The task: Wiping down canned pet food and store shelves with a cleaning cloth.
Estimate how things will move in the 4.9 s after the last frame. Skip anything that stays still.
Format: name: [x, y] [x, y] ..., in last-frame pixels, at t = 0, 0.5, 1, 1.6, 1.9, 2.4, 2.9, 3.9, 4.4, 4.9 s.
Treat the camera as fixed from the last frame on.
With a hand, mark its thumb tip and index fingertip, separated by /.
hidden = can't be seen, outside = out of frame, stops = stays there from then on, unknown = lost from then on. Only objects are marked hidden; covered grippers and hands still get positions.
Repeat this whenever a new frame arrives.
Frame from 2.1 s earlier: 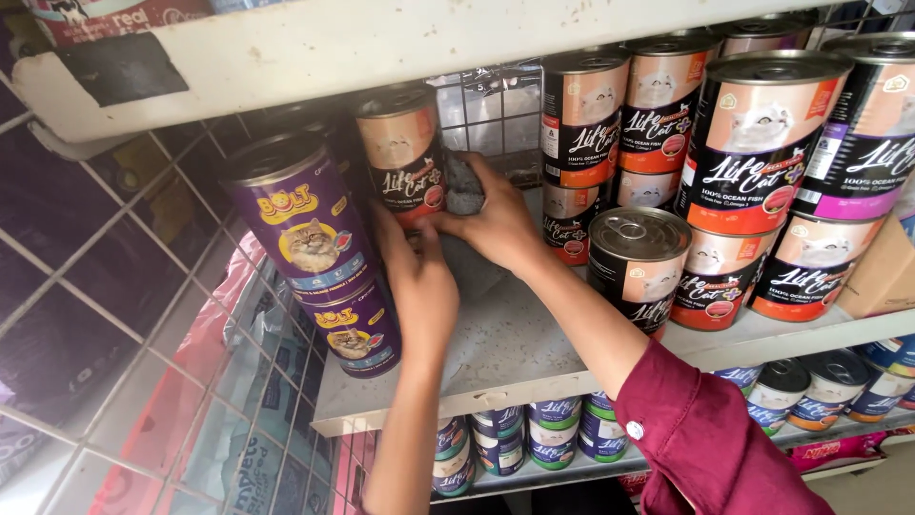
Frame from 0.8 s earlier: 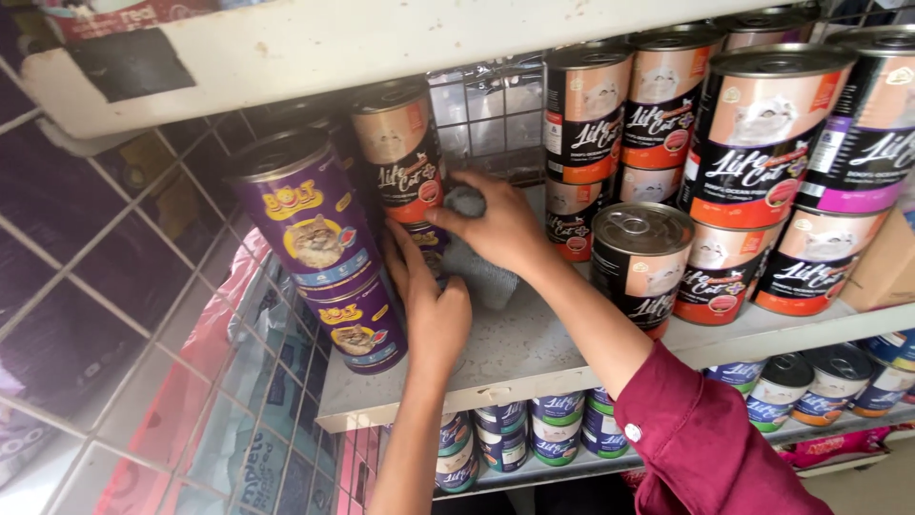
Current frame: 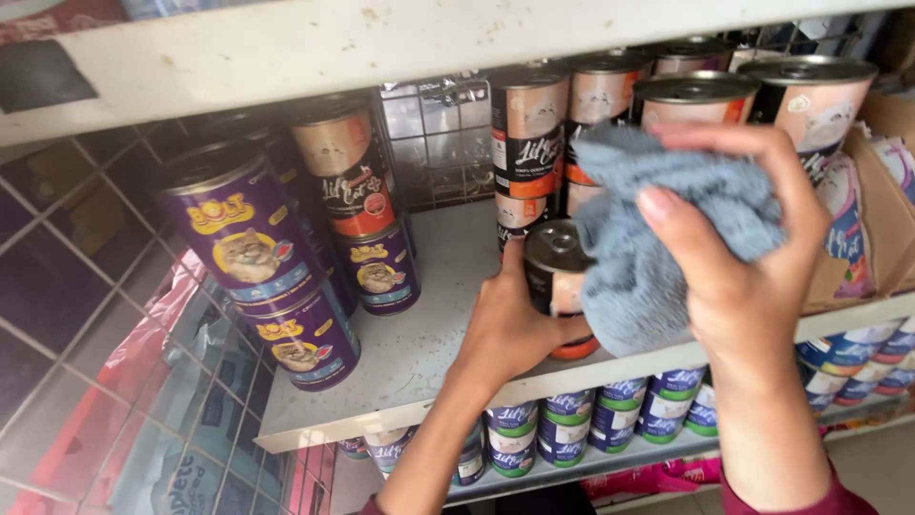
blue-grey cleaning cloth: [661, 236] [479, 279] [451, 268] [526, 325] [517, 320] [510, 308] [464, 333] [497, 278] [516, 316] [531, 333]
orange and black Life Cat can: [560, 289] [507, 349] [420, 295] [434, 335] [430, 292] [423, 283] [389, 310] [369, 310] stops
orange and black Life Cat can: [529, 132] [529, 132] [529, 132] [529, 132] [529, 132] [529, 132] [529, 132] [529, 132] [525, 126] [504, 188]
left hand: [599, 320]/[531, 237] [521, 354]/[501, 310] [416, 289]/[428, 269] [475, 372]/[413, 273] [489, 307]/[380, 237] [465, 306]/[387, 243] [387, 357]/[354, 313] [535, 260]/[489, 197] [564, 159]/[505, 134] [524, 229]/[499, 178]
right hand: [652, 188]/[677, 155] [458, 324]/[472, 273] [447, 311]/[450, 254] [490, 272]/[461, 262] [512, 272]/[468, 283] [472, 327]/[482, 247] [409, 352]/[440, 285] [494, 315]/[512, 279] [499, 315]/[521, 258] [519, 292]/[544, 243]

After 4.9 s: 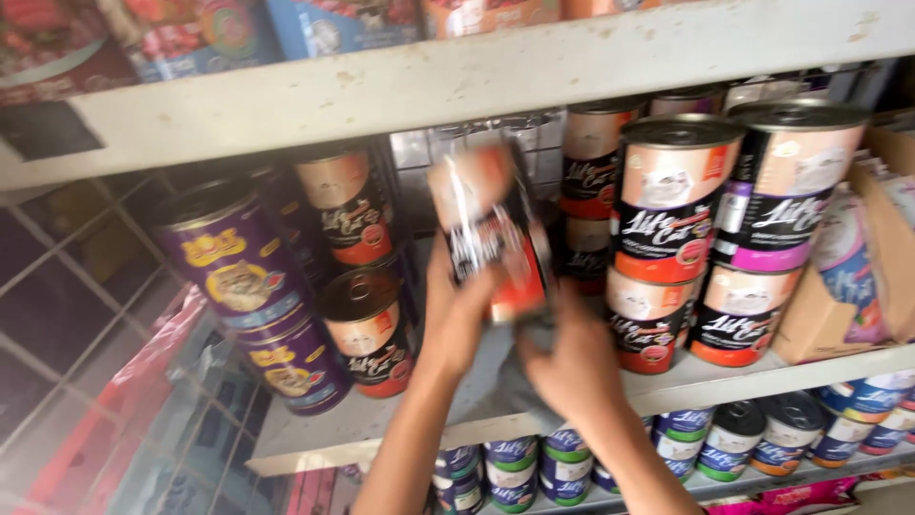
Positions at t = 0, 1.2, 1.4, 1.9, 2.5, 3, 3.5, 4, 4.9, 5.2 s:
blue-grey cleaning cloth: [522, 369] [552, 310] [535, 314] [537, 356] [413, 261] [390, 270] [536, 306] [558, 332] [478, 305] [451, 296]
orange and black Life Cat can: [490, 229] [487, 422] [453, 393] [479, 292] [356, 238] [339, 242] stops
orange and black Life Cat can: [504, 258] [504, 258] [504, 258] [504, 258] [504, 258] [504, 258] [504, 258] [523, 257] [472, 354] [460, 355]
left hand: [506, 269]/[488, 219] [468, 467]/[456, 339] [480, 430]/[418, 333] [508, 344]/[406, 231] [338, 271]/[272, 204] [334, 348]/[321, 309] [506, 345]/[462, 265] [539, 286]/[498, 243] [510, 380]/[453, 309] [507, 384]/[453, 333]
right hand: [510, 328]/[536, 279] [547, 297]/[506, 283] [552, 313]/[513, 291] [487, 366]/[519, 277] [361, 285]/[387, 208] [339, 300]/[379, 219] [503, 319]/[539, 277] [528, 337]/[557, 296] [459, 342]/[471, 311] [430, 328]/[457, 304]

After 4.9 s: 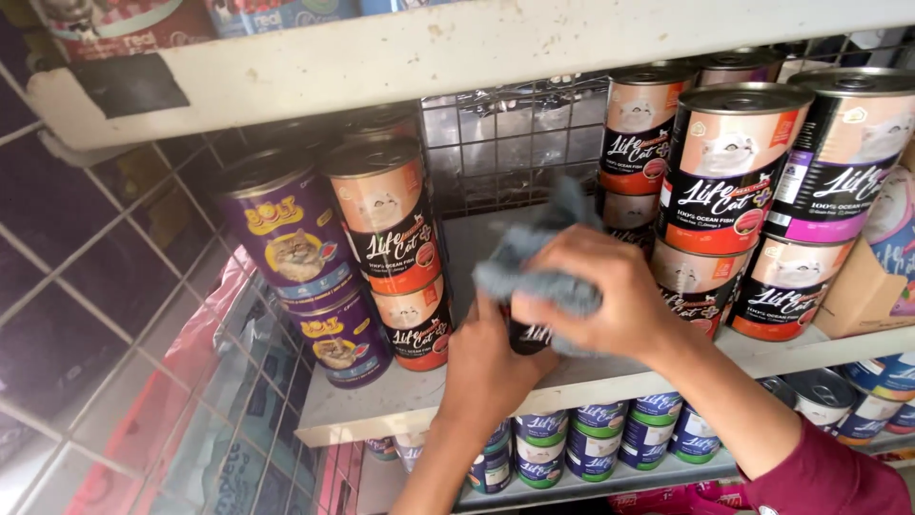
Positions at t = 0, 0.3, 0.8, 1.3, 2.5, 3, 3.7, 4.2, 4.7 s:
blue-grey cleaning cloth: [540, 272] [504, 267] [580, 309] [621, 271] [529, 239] [475, 192] [457, 180] [552, 314] [606, 299]
orange and black Life Cat can: [529, 322] [517, 323] [530, 301] [545, 291] [496, 260] [470, 224] [449, 200] [461, 194] [461, 194]
left hand: [558, 352]/[500, 281] [555, 356]/[500, 305] [550, 363]/[489, 274] [549, 330]/[499, 242] [490, 344]/[477, 315] [499, 344]/[489, 325] [501, 347]/[488, 331] [561, 236]/[555, 220] [662, 167]/[624, 110]
right hand: [522, 308]/[532, 278] [483, 298]/[509, 274] [566, 240]/[545, 253] [603, 236]/[592, 203] [490, 252]/[512, 202] [463, 206]/[477, 149] [467, 184]/[467, 136] [553, 332]/[542, 269] [546, 342]/[551, 294]

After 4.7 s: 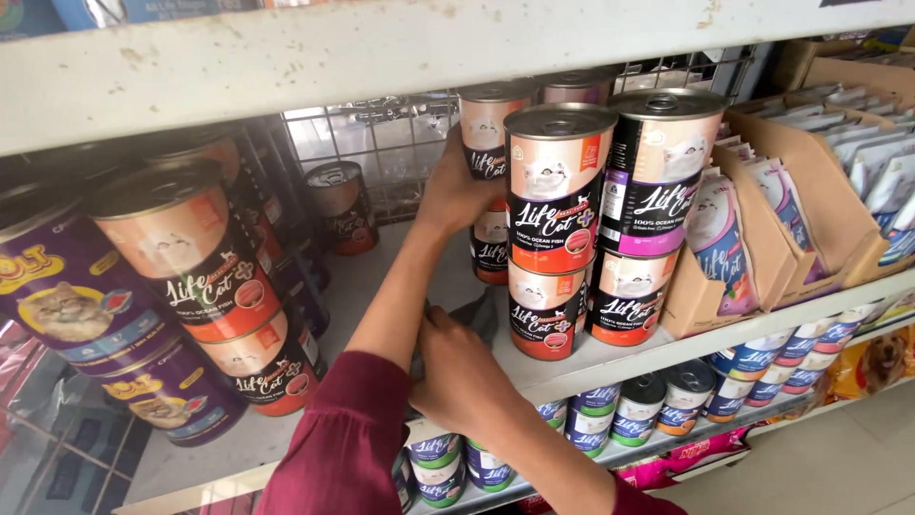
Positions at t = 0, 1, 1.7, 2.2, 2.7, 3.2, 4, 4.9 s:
blue-grey cleaning cloth: [465, 326] [500, 297] [375, 296] [393, 308] [454, 362] [392, 283] [386, 176] hidden
orange and black Life Cat can: [492, 136] [348, 333] [316, 410] [314, 405] [352, 330] [309, 324] [332, 189] [307, 157]
left hand: [516, 182]/[479, 120] [341, 312]/[328, 281] [372, 410]/[329, 320] [373, 417]/[308, 316] [389, 369]/[264, 281] [284, 336]/[265, 260] [344, 353]/[316, 297] [350, 359]/[337, 321]
right hand: [401, 381]/[408, 325] [471, 312]/[490, 269] [342, 292]/[340, 288] [366, 309]/[371, 292] [445, 333]/[437, 310] [325, 343]/[359, 223] [332, 180]/[401, 102] [294, 138]/[314, 100]

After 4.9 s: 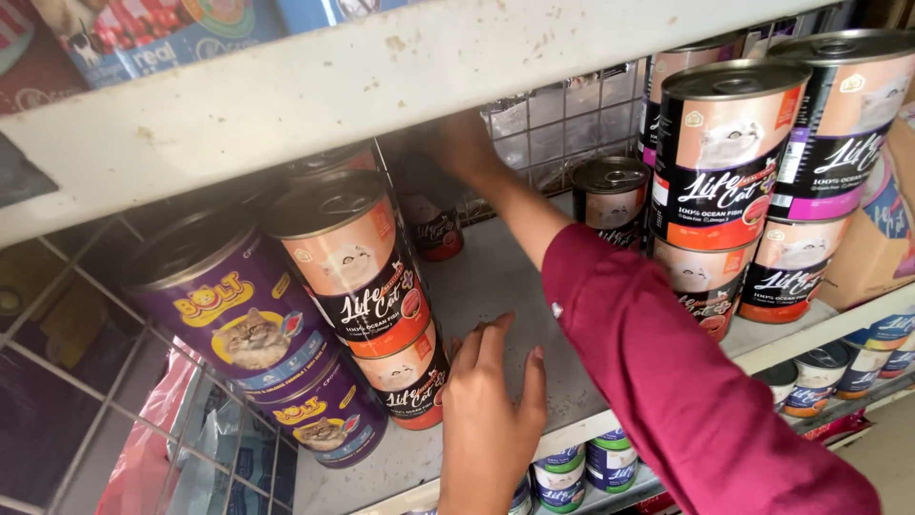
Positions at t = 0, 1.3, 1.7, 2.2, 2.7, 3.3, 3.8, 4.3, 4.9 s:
blue-grey cleaning cloth: hidden [461, 266] [478, 262] [505, 293] [587, 374] [623, 389] [545, 298] [536, 297] [574, 337]
orange and black Life Cat can: [417, 160] [412, 188] [423, 190] [420, 159] stops
orange and black Life Cat can: [612, 203] [612, 203] [612, 203] [612, 203] [641, 228] [614, 259] [599, 371] [577, 376] [577, 424]
left hand: [532, 352]/[506, 316] [537, 362]/[504, 323] [543, 370]/[507, 327] [525, 368]/[506, 335] [622, 226]/[574, 189] [634, 284]/[577, 223] [625, 378]/[543, 321] [610, 383]/[536, 342] [529, 344]/[533, 304]
right hand: [400, 143]/[415, 104] [410, 232]/[447, 197] [424, 239]/[430, 191] [461, 240]/[468, 225] [571, 394]/[565, 320] [614, 382]/[604, 333] [509, 326]/[535, 273] [521, 340]/[540, 291] [562, 370]/[571, 288]

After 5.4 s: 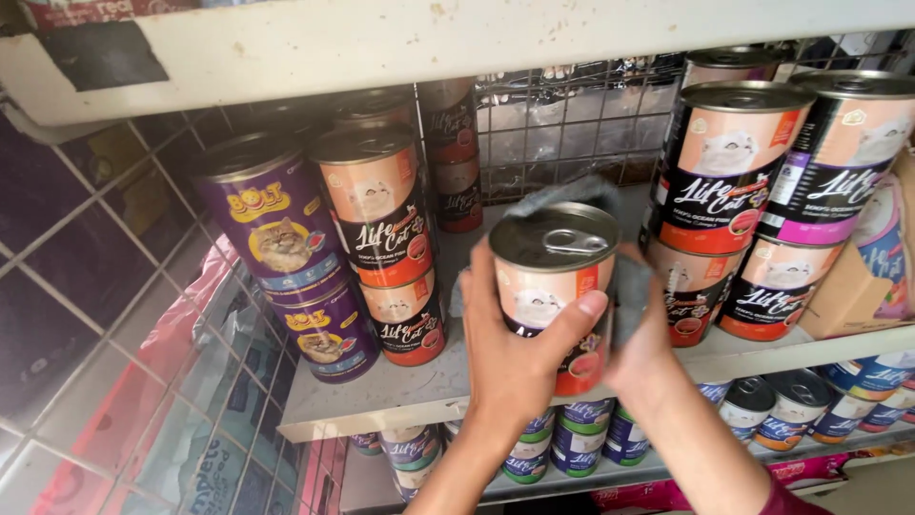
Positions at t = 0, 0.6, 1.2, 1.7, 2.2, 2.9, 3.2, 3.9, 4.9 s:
blue-grey cleaning cloth: [618, 272] [609, 242] [507, 226] [466, 178] [471, 176] [549, 272] [532, 282] [603, 264] [566, 265]
orange and black Life Cat can: [558, 298] [548, 269] [479, 236] [450, 210] [454, 210] [454, 201] stops
orange and black Life Cat can: [725, 167] [725, 167] [725, 167] [725, 167] [725, 167] [725, 167] [718, 174] [491, 278] [522, 327]
left hand: [597, 296]/[535, 242] [569, 278]/[508, 206] [526, 316]/[482, 259] [511, 309]/[509, 282] [514, 310]/[513, 283] [590, 246]/[565, 214] [758, 201]/[691, 136] [521, 282]/[493, 244] [543, 318]/[495, 260]
right hand: [618, 255]/[584, 255] [561, 294]/[617, 184] [474, 233]/[503, 184] [445, 212]/[470, 152] [455, 213]/[477, 165] [538, 324]/[532, 275] [541, 320]/[539, 280] [620, 264]/[620, 227] [589, 242]/[566, 232]

